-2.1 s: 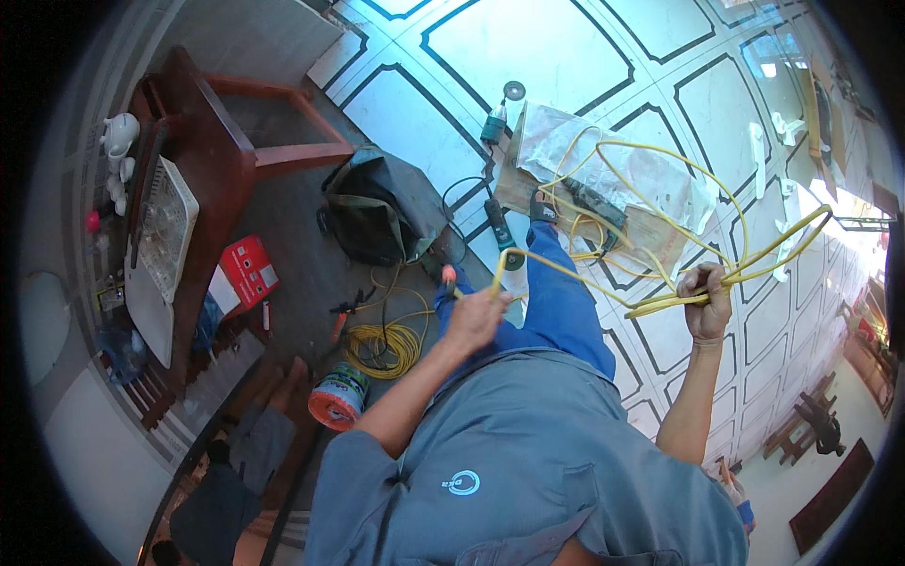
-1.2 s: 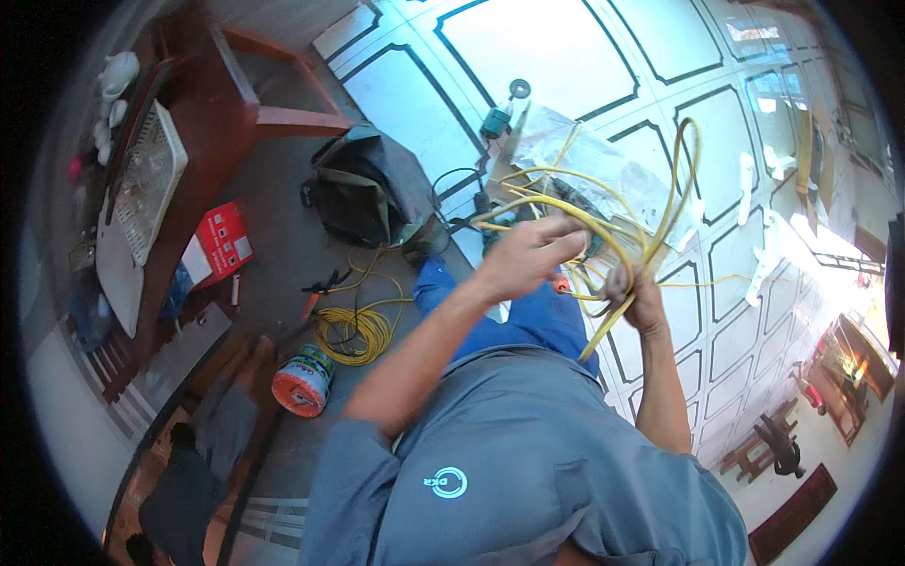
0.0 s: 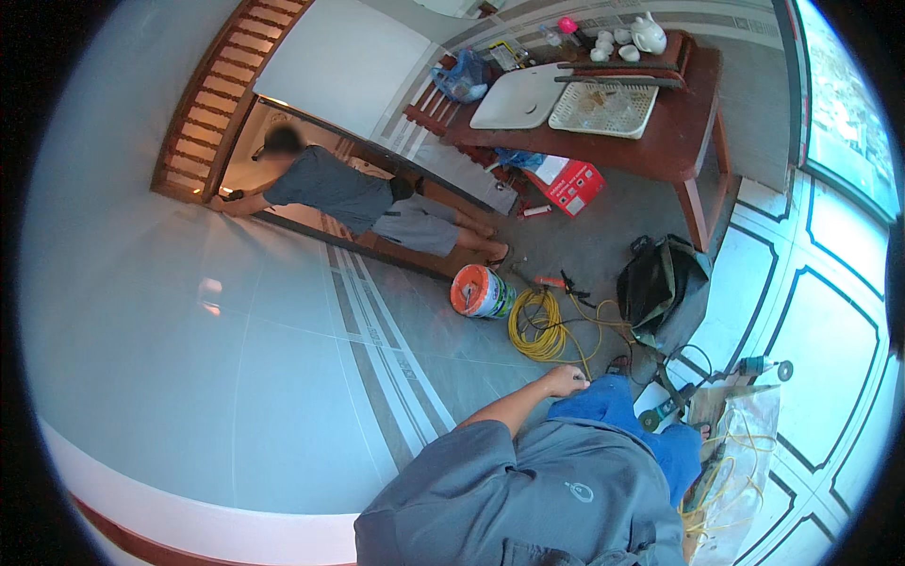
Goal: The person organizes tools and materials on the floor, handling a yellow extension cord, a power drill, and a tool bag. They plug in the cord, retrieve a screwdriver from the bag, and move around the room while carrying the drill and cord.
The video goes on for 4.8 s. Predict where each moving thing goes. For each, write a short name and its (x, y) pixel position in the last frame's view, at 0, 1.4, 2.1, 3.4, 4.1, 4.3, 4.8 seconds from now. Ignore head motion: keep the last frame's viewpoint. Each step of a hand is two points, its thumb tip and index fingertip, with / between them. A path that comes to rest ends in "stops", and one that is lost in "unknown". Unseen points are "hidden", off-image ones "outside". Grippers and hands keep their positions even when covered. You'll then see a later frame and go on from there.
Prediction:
left hand: (590, 386)/(584, 382) (585, 332)/(586, 345) (623, 357)/(617, 363) (627, 368)/(618, 370) (623, 375)/(614, 375) stops
right hand: (708, 515)/(711, 514) (730, 364)/(730, 367) (703, 404)/(711, 404) (694, 423)/(707, 418) (684, 405)/(687, 420) (683, 407)/(687, 419) (676, 406)/(679, 421)

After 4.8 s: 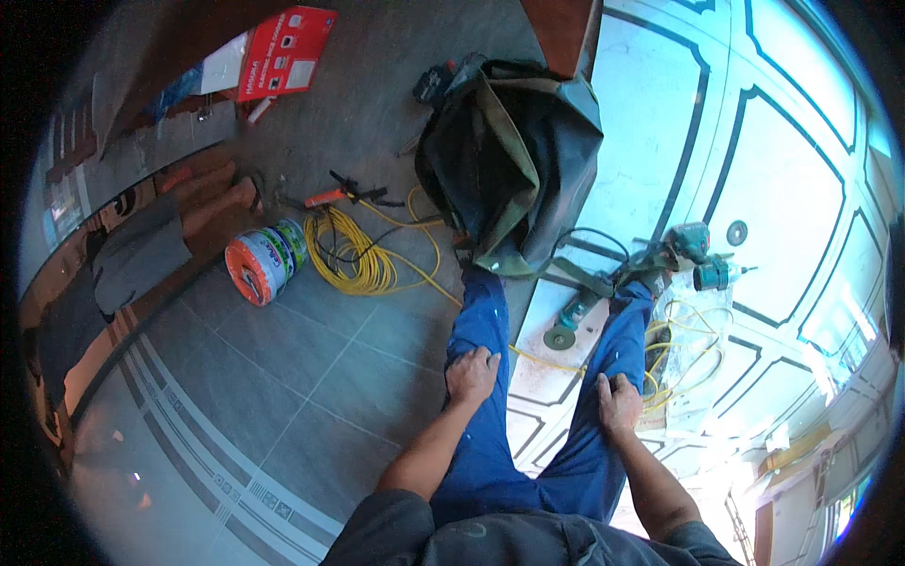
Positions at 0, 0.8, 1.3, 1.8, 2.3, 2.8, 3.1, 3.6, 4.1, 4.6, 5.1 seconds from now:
claw hammer: (288, 200) (288, 200) (288, 200) (288, 200) (288, 200) (288, 200) (302, 213) (281, 213) (318, 221) (441, 269) (387, 228)
left hand: (499, 358)/(485, 363) (503, 359)/(493, 362) (499, 363)/(492, 367) (468, 328)/(462, 332) (430, 231)/(439, 236) (340, 218)/(343, 219) (338, 218)/(337, 224) (293, 212)/(294, 216) (418, 305)/(424, 302) (556, 324)/(557, 303) (456, 230)/(460, 237)
right hand: (603, 383)/(612, 394) (622, 370)/(633, 380) (625, 364)/(640, 373) (652, 337)/(664, 344) (627, 335)/(639, 341) (519, 344)/(525, 349) (507, 353)/(515, 360) (523, 357)/(528, 363) (472, 294)/(477, 295) (551, 285)/(561, 281) (530, 203)/(553, 190)

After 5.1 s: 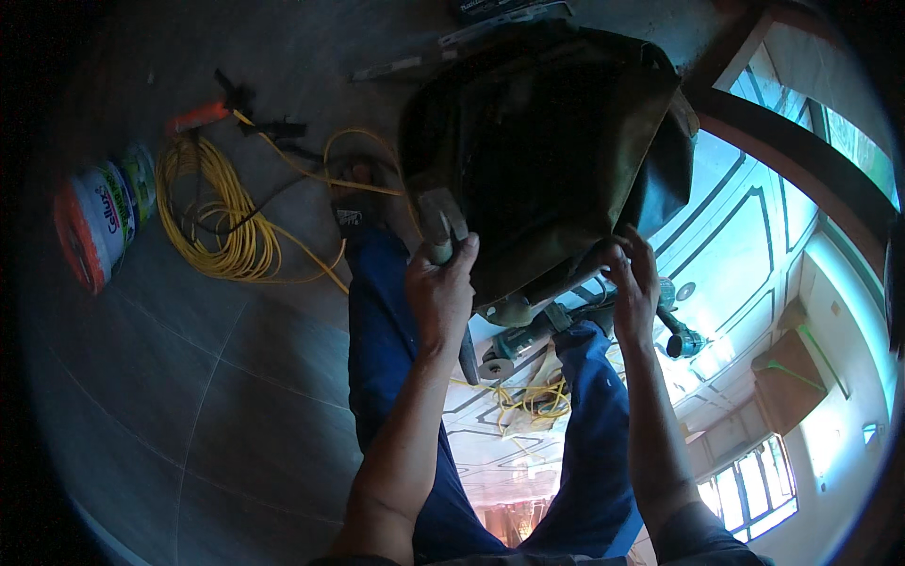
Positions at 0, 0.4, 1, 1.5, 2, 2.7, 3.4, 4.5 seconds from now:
claw hammer: (448, 269) (439, 251) (427, 234) (442, 257) (472, 259) (580, 245) (599, 231) (634, 270)
dark green tool bag: (544, 163) (547, 161) (543, 159) (542, 156) (544, 183) stops
screw with yellow wall plug: hidden hidden hidden hidden hidden hidden (565, 235) (579, 284)
left hand: (473, 240)/(471, 251) (470, 233)/(463, 240) (466, 234)/(459, 231) (448, 235)/(447, 238) (427, 227)/(419, 233) (538, 285)/(532, 290) (531, 253)/(526, 253) (553, 272)/(546, 276)
right hand: (619, 249)/(624, 228) (594, 211)/(602, 219) (592, 199)/(580, 190) (534, 193)/(528, 179) (537, 191)/(528, 183) (524, 139)/(527, 114) (575, 236)/(558, 245) (583, 297)/(579, 293)

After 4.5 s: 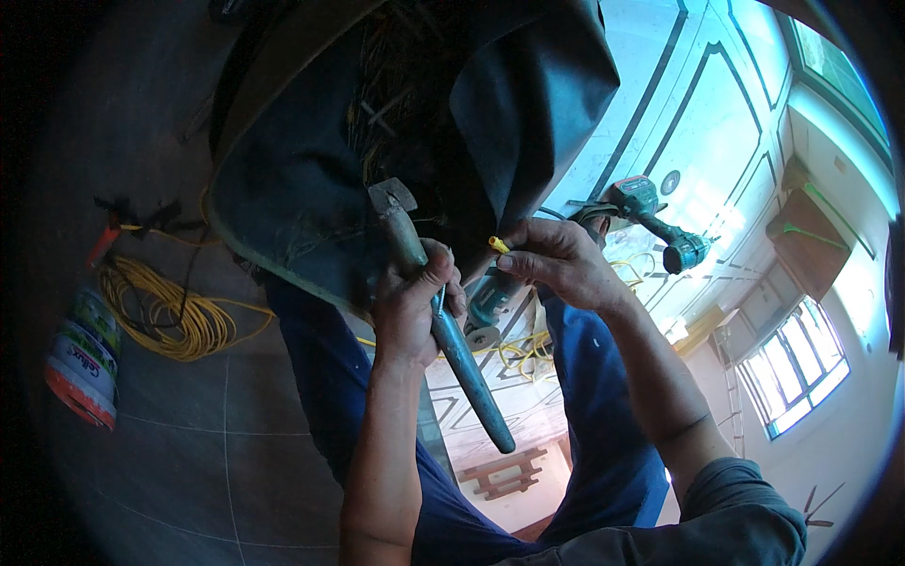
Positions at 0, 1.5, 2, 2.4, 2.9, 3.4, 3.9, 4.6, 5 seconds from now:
claw hammer: (436, 308) (455, 313) (515, 316) (509, 288) (398, 284) (397, 281) (401, 287) (430, 297) (435, 304)
screw with yellow wall plug: (498, 246) (504, 291) (468, 282) (438, 274) (400, 264) (411, 271) (383, 259) (434, 261) (441, 265)
screw with yellow wall plug: hidden hidden hidden hidden hidden hidden (422, 199) (461, 241) (463, 246)
left hand: (444, 254)/(445, 256) (495, 302)/(490, 318) (527, 323)/(517, 313) (532, 310)/(519, 294) (425, 256)/(418, 279) (430, 265)/(429, 273) (412, 251)/(409, 250) (458, 268)/(458, 268) (462, 276)/(459, 279)
right hand: (507, 264)/(504, 257) (533, 282)/(516, 277) (550, 297)/(554, 306) (535, 269)/(521, 258) (401, 129)/(400, 117) (387, 98)/(392, 87) (472, 165)/(467, 167) (458, 217)/(458, 211) (450, 226)/(466, 240)

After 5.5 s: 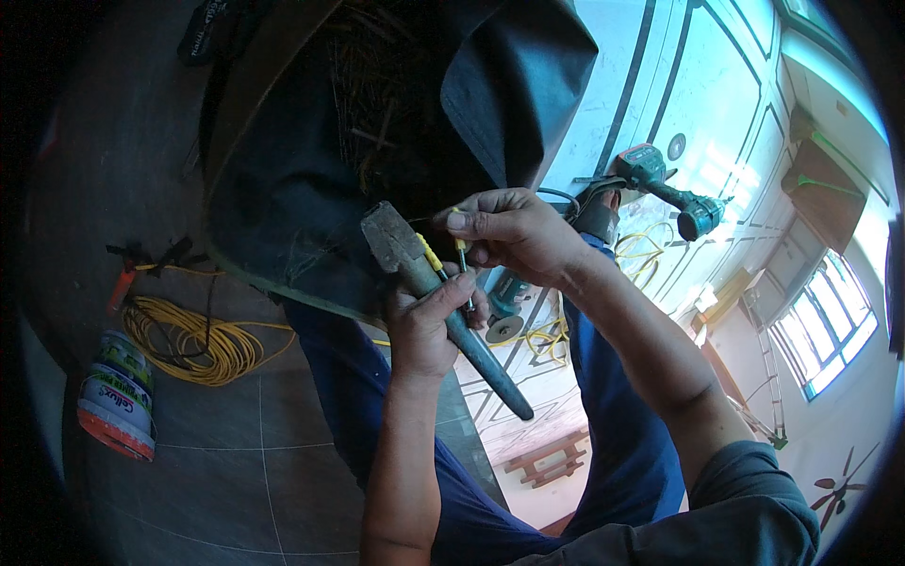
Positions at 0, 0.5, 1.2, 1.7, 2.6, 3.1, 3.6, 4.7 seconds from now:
claw hammer: (443, 304) (446, 305) (444, 301) (451, 301) (509, 283) (501, 302) hidden (531, 192)
screw with yellow wall plug: (436, 263) (441, 266) (434, 260) (449, 260) hidden hidden (564, 124) (564, 124)
screw with yellow wall plug: (462, 255) (470, 261) (461, 250) (482, 249) (556, 246) (579, 120) (569, 126) (569, 126)
yellow wall plug: hidden hidden hidden hidden hidden hidden (574, 271) (533, 280)
left hand: (464, 277)/(459, 276) (471, 283)/(470, 283) (455, 278)/(457, 276) (471, 280)/(473, 295) (532, 295)/(523, 281) (524, 292)/(513, 270) (514, 245)/(490, 214) (339, 128)/(338, 127)
right hand: (455, 221)/(452, 234) (461, 227)/(463, 247) (461, 218)/(452, 241) (480, 230)/(464, 245) (547, 245)/(536, 253) (570, 105)/(580, 120) (581, 269)/(574, 242) (542, 276)/(526, 265)

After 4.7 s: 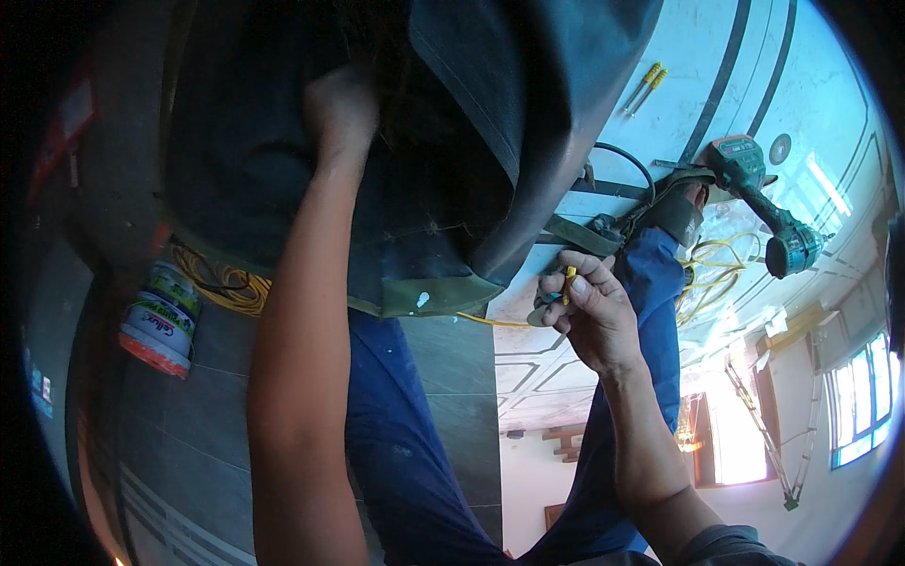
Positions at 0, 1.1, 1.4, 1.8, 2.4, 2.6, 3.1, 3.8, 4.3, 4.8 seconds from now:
yellow wall plug: (568, 283) (565, 279) (568, 277) (567, 271) (556, 284) (554, 284) (538, 297) (563, 311) (622, 361) hidden
long silver screws: hidden hidden hidden (357, 82) (532, 317) (534, 315) (498, 272) (522, 309) (589, 353) (606, 387)
left hand: (361, 79)/(364, 78) (373, 98)/(364, 79) (367, 80)/(365, 55) (365, 89)/(369, 80) (539, 320)/(547, 319) (539, 313)/(545, 313) (514, 282)/(518, 280) (525, 314)/(522, 303) (585, 361)/(583, 378) (601, 391)/(597, 385)
right hand: (580, 281)/(565, 262) (578, 274)/(562, 253) (580, 273)/(565, 251) (582, 267)/(565, 246) (562, 290)/(547, 270) (559, 291)/(545, 273) (546, 303)/(536, 294) (568, 318)/(570, 304) (627, 370)/(624, 355) (632, 399)/(648, 384)

